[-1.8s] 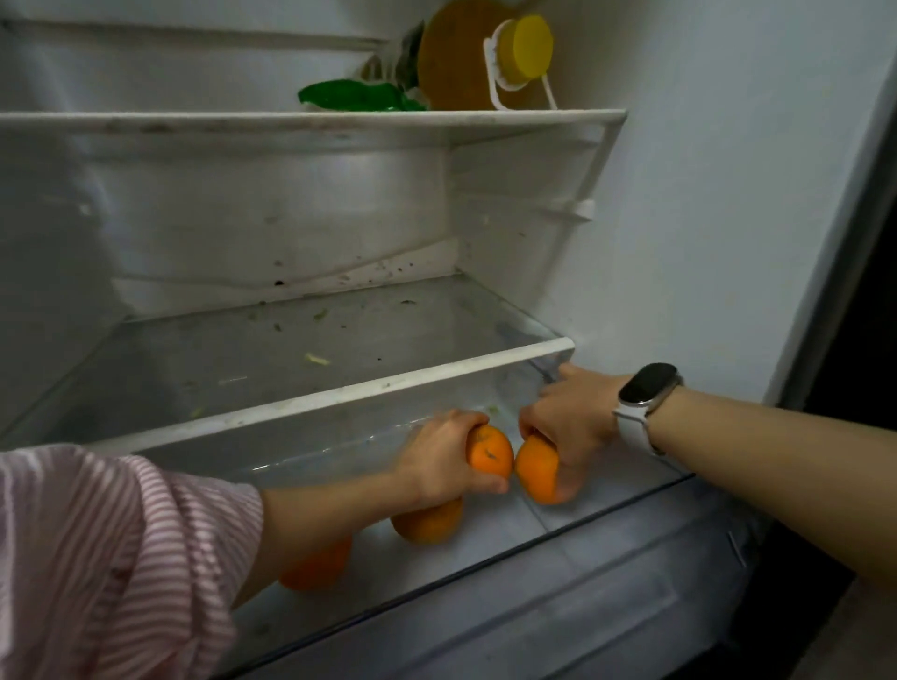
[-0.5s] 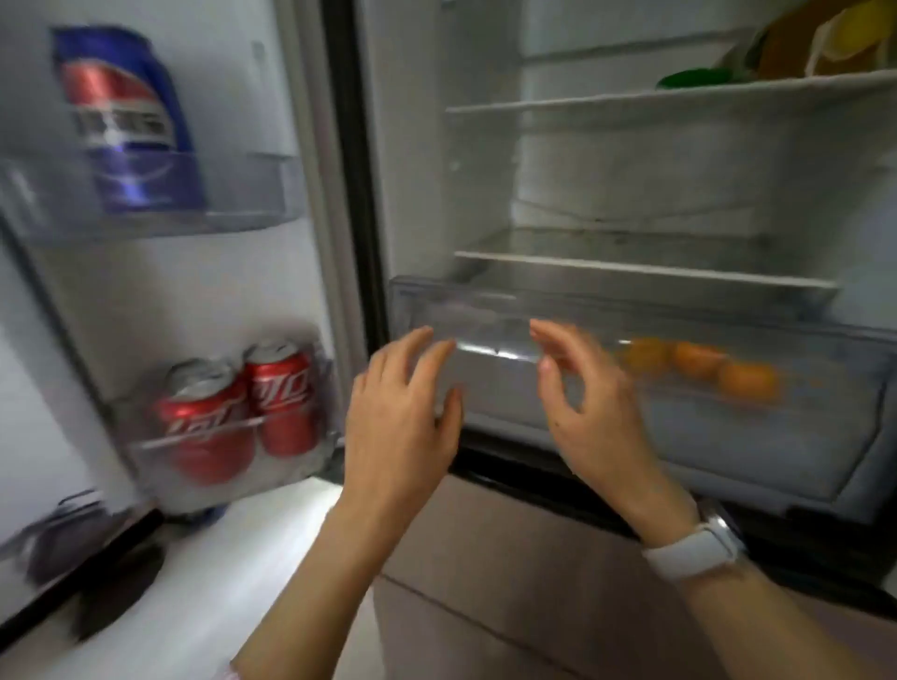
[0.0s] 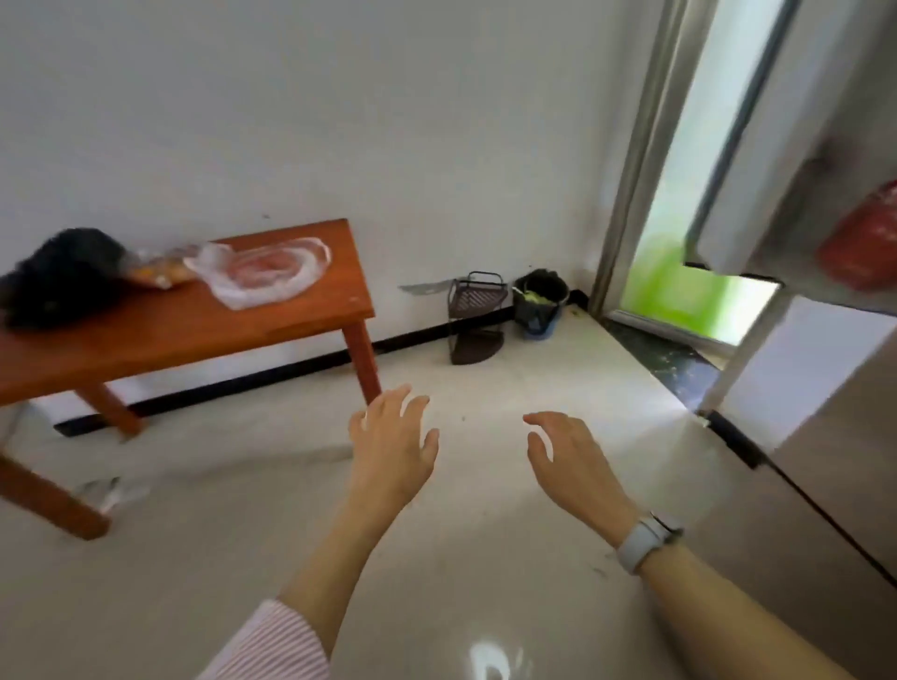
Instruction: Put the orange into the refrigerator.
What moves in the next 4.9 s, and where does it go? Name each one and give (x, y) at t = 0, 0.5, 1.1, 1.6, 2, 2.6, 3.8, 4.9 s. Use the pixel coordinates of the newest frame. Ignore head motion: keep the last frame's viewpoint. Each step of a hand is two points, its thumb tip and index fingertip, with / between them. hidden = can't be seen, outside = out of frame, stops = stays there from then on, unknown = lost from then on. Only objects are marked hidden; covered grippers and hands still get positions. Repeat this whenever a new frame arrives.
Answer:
orange: hidden (144, 275) (144, 275) (146, 275) (148, 274) (127, 242) (117, 207) (542, 417)
orange: hidden (175, 275) (175, 275) (175, 275) (172, 274) (178, 267) (166, 216) (529, 510)
small clear plastic bag: (163, 268) (163, 268) (163, 268) (168, 249) (187, 266) (187, 266) (187, 266) hidden
left hand: (437, 421)/(426, 385) (121, 363)/(116, 348) (111, 255)/(110, 249) (137, 250)/(146, 249) (154, 270)/(146, 268) (129, 236)/(122, 226) (138, 219)/(120, 205) (539, 456)/(600, 419)
right hand: (530, 431)/(522, 410) (209, 365)/(206, 356) (159, 248)/(152, 246) (165, 250)/(166, 253) (162, 273)/(172, 262) (183, 269)/(181, 257) (162, 230)/(169, 204) (524, 504)/(602, 538)

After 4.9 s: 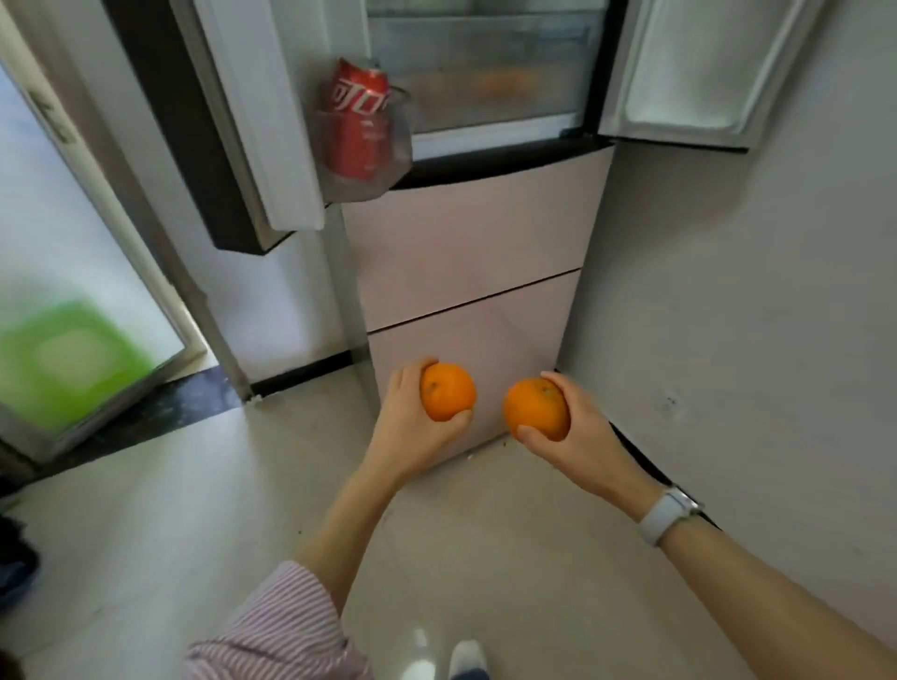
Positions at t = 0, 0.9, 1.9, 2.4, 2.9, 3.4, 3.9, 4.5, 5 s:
orange: (447, 391) outside (476, 56) (485, 60) (485, 60) (485, 60) (485, 60) (485, 60) hidden
orange: (537, 409) outside (504, 56) (509, 55) (509, 55) (509, 55) (509, 55) (509, 55) hidden
clear refrigerator drawer: (484, 73) (484, 73) (484, 73) (484, 73) (484, 73) (476, 59) (458, 54) (495, 46) hidden
left hand: (470, 411)/(439, 353) outside (481, 92)/(464, 73) (472, 42)/(462, 40) (492, 34)/(478, 16) (458, 84)/(446, 19) (446, 67)/(435, 8) (473, 228)/(447, 225) (452, 669)/outside
right hand: (515, 427)/(538, 367) outside (510, 86)/(495, 80) (488, 29)/(486, 40) (519, 41)/(515, 14) (485, 79)/(483, 16) (472, 87)/(464, 30) (500, 199)/(479, 201) (440, 501)/(412, 527)

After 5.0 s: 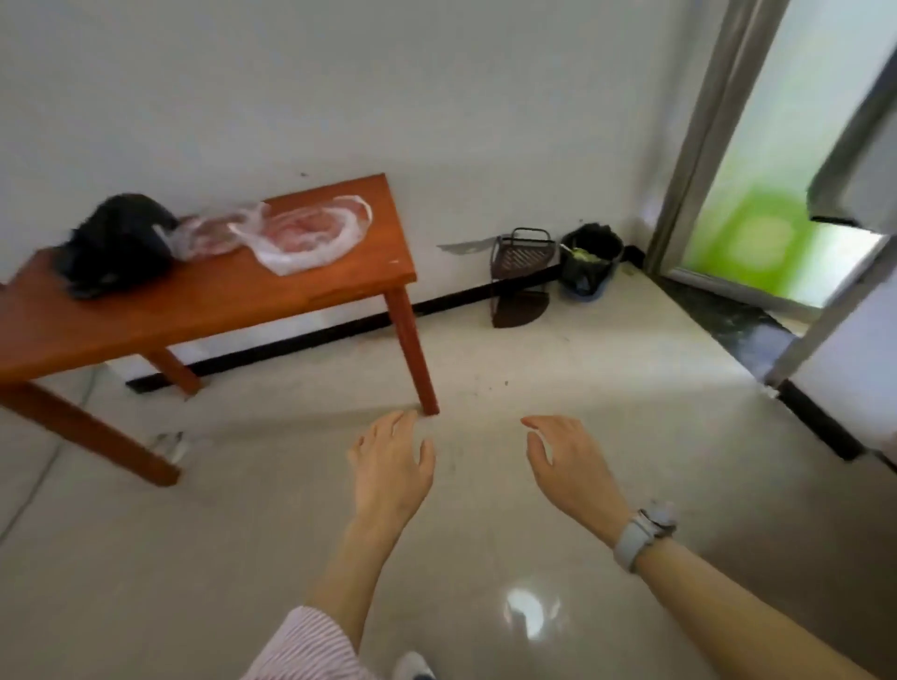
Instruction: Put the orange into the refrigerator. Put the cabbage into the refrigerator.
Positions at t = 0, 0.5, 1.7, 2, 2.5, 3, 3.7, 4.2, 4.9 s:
black plastic bag: (116, 245) (116, 245) (91, 233) (82, 221) (122, 250) (91, 220) (93, 225) (111, 247) (95, 243)
left hand: (425, 435)/(409, 402) (117, 361)/(111, 346) (119, 242)/(116, 230) (105, 195)/(108, 189) (127, 205)/(140, 219) (111, 193)/(118, 193) (108, 222)/(98, 214) (127, 250)/(114, 229) (128, 207)/(117, 207)
right hand: (531, 431)/(523, 423) (192, 337)/(190, 329) (128, 225)/(129, 217) (127, 193)/(131, 180) (173, 219)/(166, 222) (130, 194)/(134, 191) (110, 192)/(118, 190) (132, 202)/(131, 195) (127, 195)/(147, 180)

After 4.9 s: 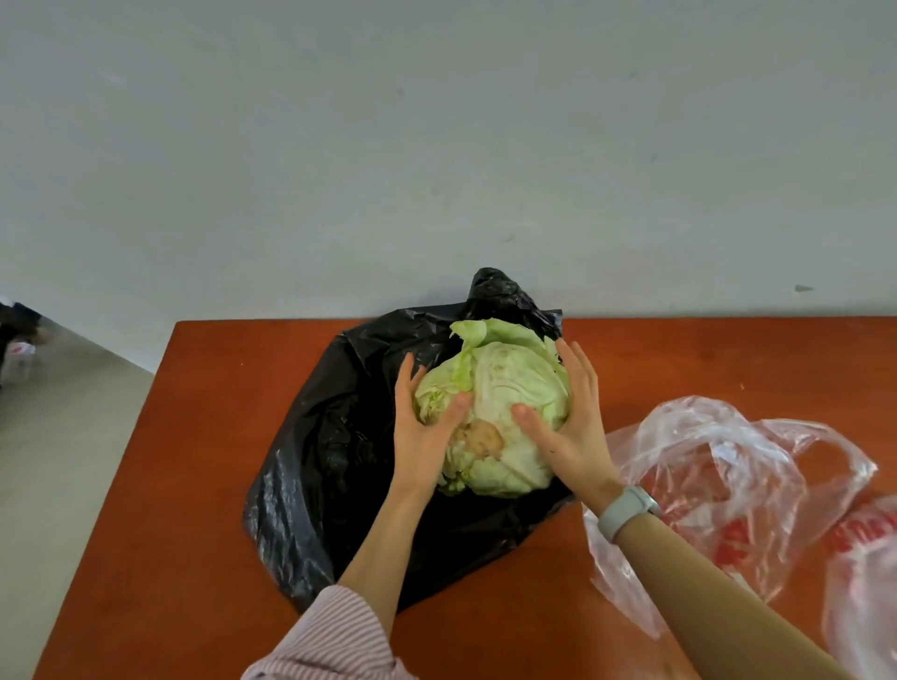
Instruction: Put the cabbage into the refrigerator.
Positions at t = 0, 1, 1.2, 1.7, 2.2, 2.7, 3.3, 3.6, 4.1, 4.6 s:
green cabbage: (495, 411) outside outside hidden hidden hidden hidden hidden hidden hidden
left hand: (470, 392)/(418, 351) outside/(460, 568) unknown
right hand: (512, 404)/(552, 337) outside unknown

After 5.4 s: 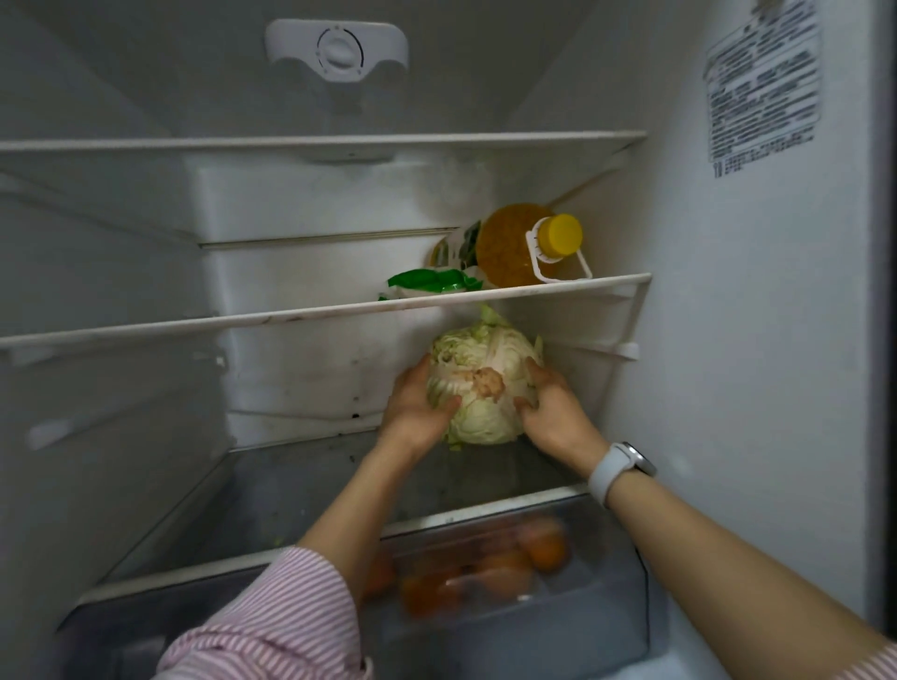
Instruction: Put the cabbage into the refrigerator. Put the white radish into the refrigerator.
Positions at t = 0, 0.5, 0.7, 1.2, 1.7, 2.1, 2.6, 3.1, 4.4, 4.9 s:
green cabbage: (484, 381) (520, 425) (520, 425) hidden hidden hidden hidden hidden hidden hidden
left hand: (463, 395)/(441, 357) outside/(418, 673) unknown
right hand: (510, 396)/(520, 356) outside/(547, 666) outside unknown

